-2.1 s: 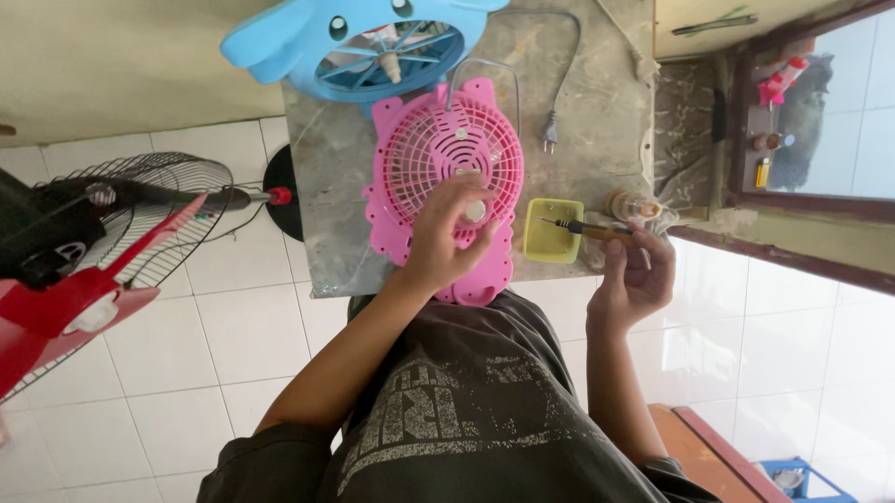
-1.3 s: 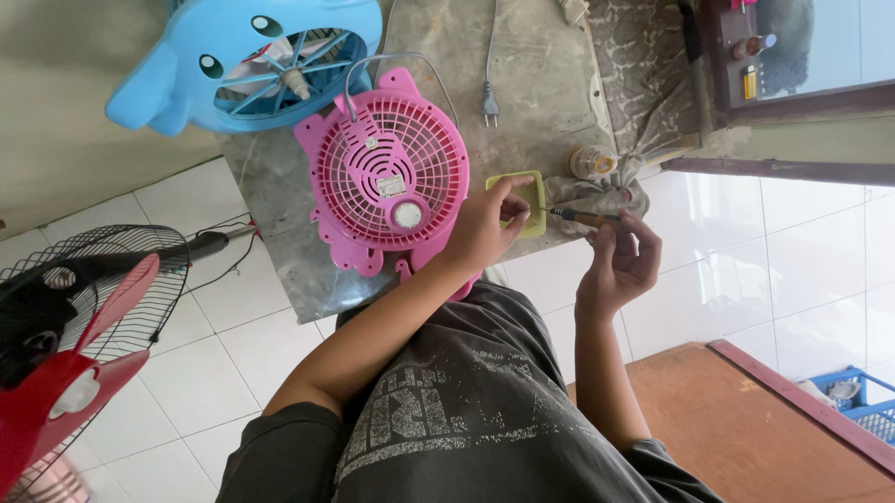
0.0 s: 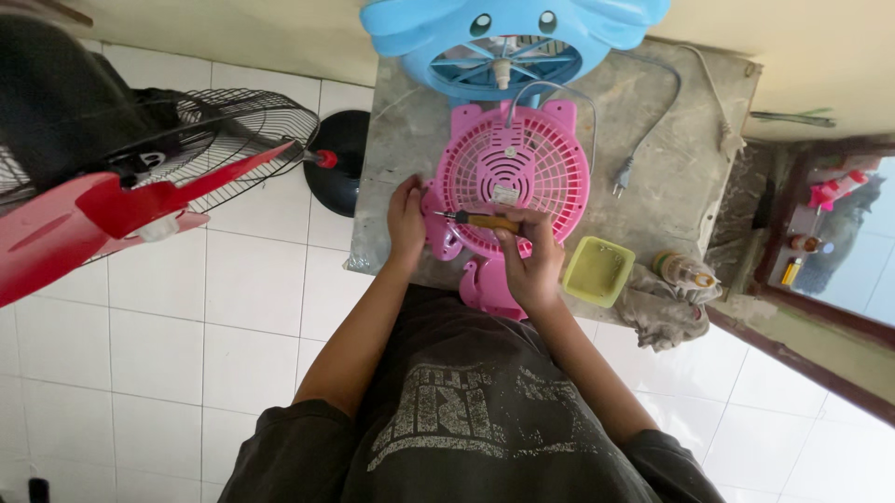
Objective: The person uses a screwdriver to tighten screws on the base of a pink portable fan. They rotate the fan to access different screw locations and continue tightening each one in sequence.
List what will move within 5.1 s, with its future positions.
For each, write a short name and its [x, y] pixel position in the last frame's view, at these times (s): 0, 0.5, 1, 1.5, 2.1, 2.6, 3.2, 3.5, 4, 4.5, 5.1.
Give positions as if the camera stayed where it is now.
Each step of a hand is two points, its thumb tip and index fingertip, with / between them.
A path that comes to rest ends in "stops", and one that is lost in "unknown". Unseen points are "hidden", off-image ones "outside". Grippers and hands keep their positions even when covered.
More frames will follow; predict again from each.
yellow and black screwdriver: [478, 219] [508, 211] [439, 194] [437, 187] [423, 189] [430, 188] [421, 187] [431, 184] stops
left hand: [413, 190]/[415, 177] [410, 185]/[431, 179] [430, 196]/[432, 178] stops
right hand: [502, 230]/[515, 216] [528, 221]/[540, 211] [447, 203]/[451, 185] [444, 196]/[450, 179] [425, 203]/[417, 184] [431, 202]/[426, 170] [427, 199]/[415, 181] [439, 194]/[443, 172] [438, 199]/[432, 179] [446, 193]/[432, 176] [454, 189]/[441, 174]

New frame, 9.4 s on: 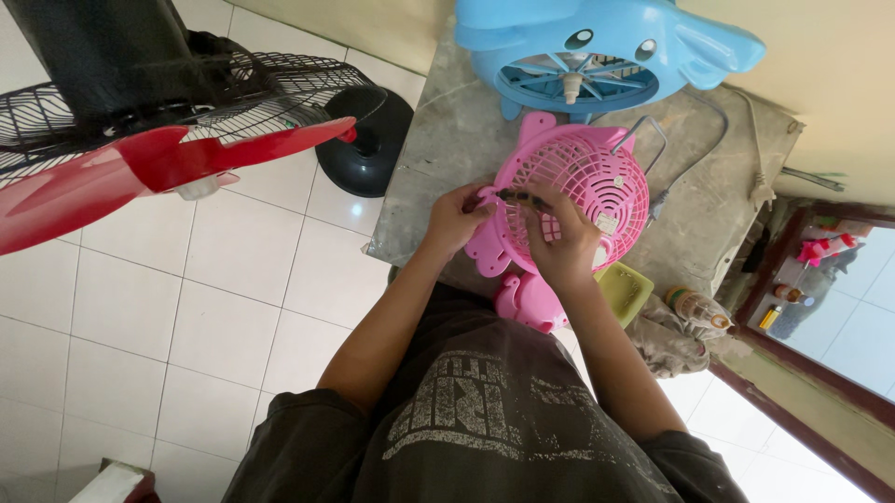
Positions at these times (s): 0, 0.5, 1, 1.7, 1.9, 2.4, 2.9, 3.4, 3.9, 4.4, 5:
right hand: [526, 208]/[531, 188] [517, 213]/[525, 191] [520, 213]/[523, 196] [539, 207]/[537, 196] [536, 206]/[533, 196] [537, 206]/[536, 196] [541, 206]/[539, 196] [540, 211]/[544, 197] [538, 213]/[543, 202] [541, 214]/[548, 201] [526, 217]/[535, 204]

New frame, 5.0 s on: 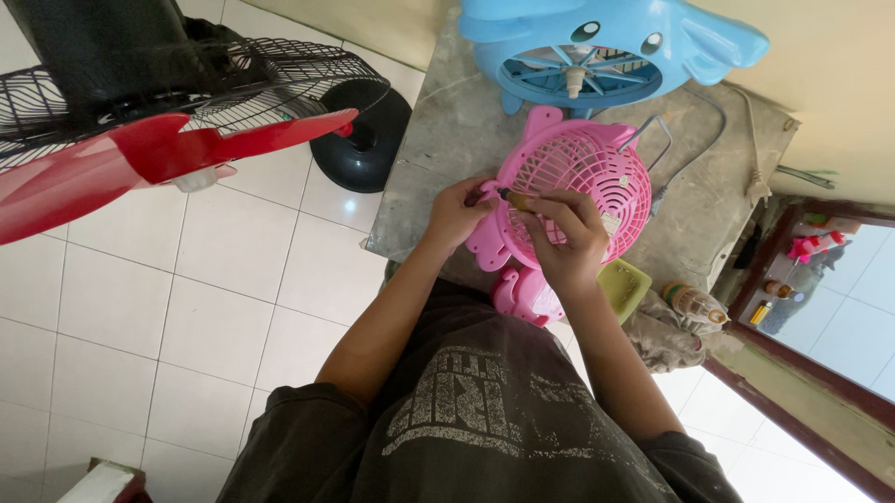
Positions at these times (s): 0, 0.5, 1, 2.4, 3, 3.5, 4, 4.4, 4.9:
pink portable fan: [568, 200] [570, 200] [568, 200] [556, 206] [597, 225] [597, 225] [597, 225] [597, 225] [548, 209]
yellow and black screwdriver: [520, 200] [523, 203] [524, 199] [614, 238] [713, 328] [727, 349] [729, 353] [691, 319] [606, 264]
left hand: [496, 203]/[495, 182] [498, 204]/[498, 184] [498, 205]/[497, 183] [491, 212]/[480, 170] [651, 307]/[676, 267] [676, 314]/[696, 287] [641, 313]/[677, 276] [566, 243]/[565, 224] [474, 214]/[468, 194]
right hand: [526, 214]/[536, 200] [522, 212]/[532, 190] [525, 212]/[540, 191] [629, 253]/[649, 242] [736, 350]/[749, 344] [744, 369]/[755, 365] [743, 373]/[755, 370] [719, 339]/[724, 331] [633, 276]/[636, 267]

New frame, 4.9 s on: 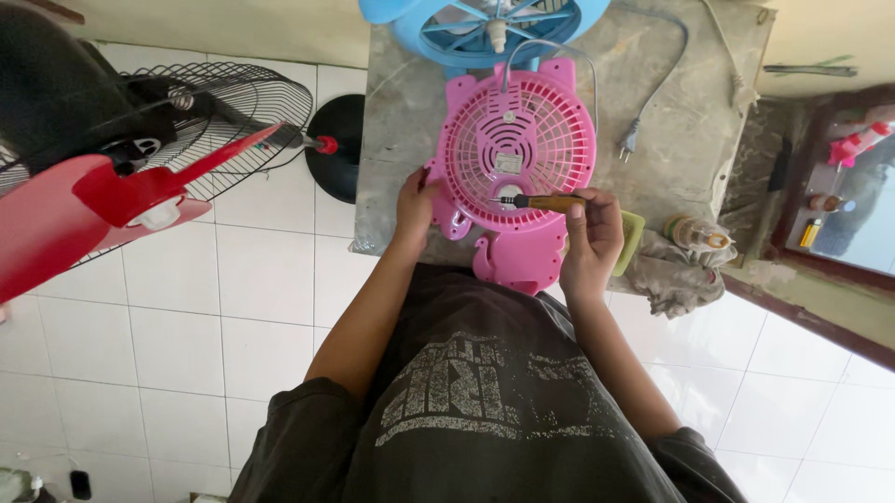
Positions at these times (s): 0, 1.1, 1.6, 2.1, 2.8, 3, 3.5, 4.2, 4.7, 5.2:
pink portable fan: [513, 165] [531, 159] [533, 159] [536, 157] [531, 158] [529, 162] [527, 160] [584, 117] [655, 68] [644, 71]
yellow and black screwdriver: [545, 203] [494, 221] [488, 218] [488, 219] [495, 224] [494, 225] [495, 231] [538, 263] [580, 317] [577, 314]
left hand: [434, 186]/[428, 168] [463, 189]/[444, 159] [465, 190]/[446, 159] [474, 186]/[450, 152] [460, 160]/[472, 158] [461, 172]/[469, 159] [458, 210]/[466, 174] [472, 215]/[471, 132] [474, 217]/[478, 204] [469, 230]/[479, 192]
right hand: [574, 208]/[577, 198] [497, 232]/[507, 219] [491, 229]/[503, 214] [490, 232]/[504, 218] [493, 238]/[514, 223] [493, 236]/[514, 223] [493, 243]/[510, 232] [533, 280]/[565, 263] [573, 357]/[637, 352] [572, 352]/[631, 340]

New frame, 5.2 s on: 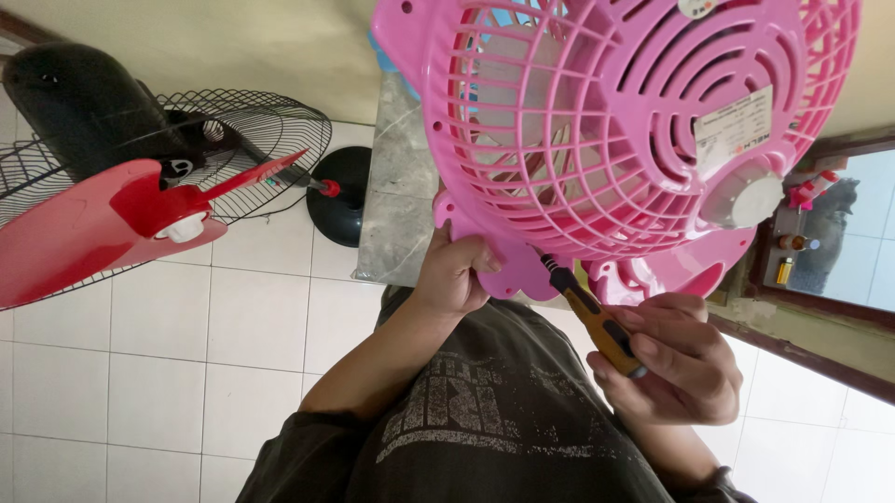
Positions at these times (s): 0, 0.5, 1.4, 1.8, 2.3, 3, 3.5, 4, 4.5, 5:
pink portable fan: [629, 126] [634, 125] [595, 111] [565, 98] [603, 112] [606, 118] [602, 125] [595, 114] [593, 103] [596, 102]
yellow and black screwdriver: [594, 319] [577, 308] [583, 278] [566, 267] [572, 298] [593, 278] [582, 276] [596, 288] [602, 307] [607, 315]
left hand: [487, 258]/[496, 223] [487, 261]/[486, 190] [493, 262]/[471, 170] [482, 258]/[459, 177] [495, 274]/[483, 202] [506, 272]/[469, 174] [507, 273]/[483, 187] [506, 278]/[478, 184] [505, 276]/[495, 240] [499, 284]/[492, 283]
right hand: [591, 356]/[644, 335] [568, 341]/[621, 321] [592, 305]/[626, 287] [591, 293]/[595, 295] [566, 323]/[620, 310] [602, 297]/[651, 290] [602, 304]/[623, 271] [633, 320]/[656, 306] [597, 349]/[646, 338] [601, 367]/[626, 355]

